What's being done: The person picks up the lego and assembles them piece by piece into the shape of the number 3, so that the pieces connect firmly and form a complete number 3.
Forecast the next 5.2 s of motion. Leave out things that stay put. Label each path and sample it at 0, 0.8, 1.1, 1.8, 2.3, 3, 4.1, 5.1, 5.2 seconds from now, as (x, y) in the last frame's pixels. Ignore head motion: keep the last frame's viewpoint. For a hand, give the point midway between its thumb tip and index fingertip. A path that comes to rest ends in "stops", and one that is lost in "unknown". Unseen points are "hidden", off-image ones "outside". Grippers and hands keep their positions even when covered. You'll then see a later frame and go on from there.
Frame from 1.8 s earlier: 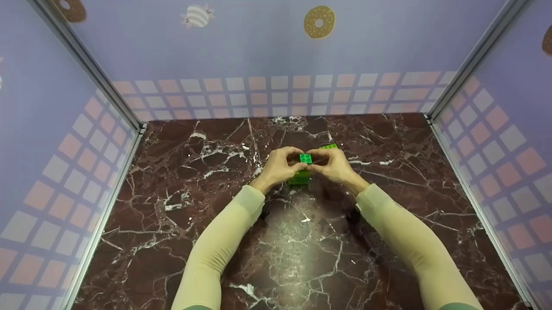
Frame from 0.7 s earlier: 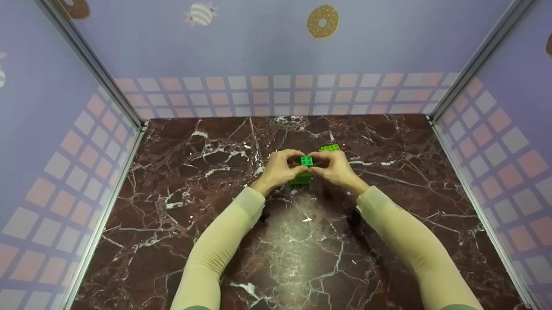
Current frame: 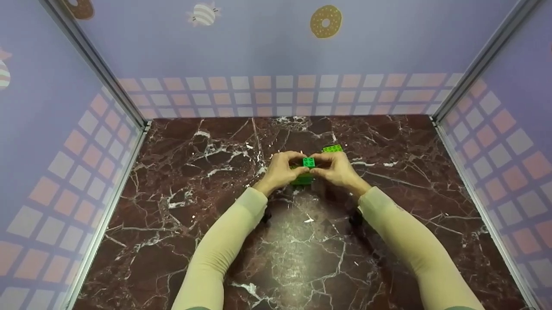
right hand: (305, 162) (305, 163) (306, 162) (315, 158) (325, 153) (332, 147) stops

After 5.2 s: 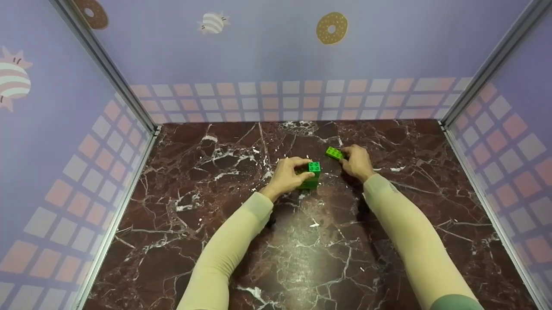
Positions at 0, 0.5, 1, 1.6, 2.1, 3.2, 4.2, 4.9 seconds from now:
lime green 2x4 lego brick: (336, 154) (336, 154) (334, 154) (330, 152) (325, 148) (309, 155) (308, 163) (308, 165)
left hand: (310, 165) (310, 165) (310, 164) (307, 162) (303, 157) (301, 150) (301, 160) (301, 162)
right hand: (337, 151) (339, 151) (338, 151) (333, 150) (328, 147) (313, 152) (313, 160) (314, 162)

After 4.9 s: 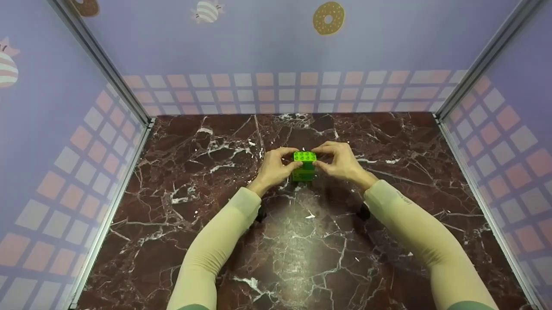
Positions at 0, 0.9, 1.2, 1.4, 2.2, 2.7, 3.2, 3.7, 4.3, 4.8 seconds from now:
lime green 2x4 lego brick: (304, 157) (305, 157) (304, 157) (305, 156) (305, 157) (304, 158) (304, 157) (306, 153) (306, 145) (303, 142)

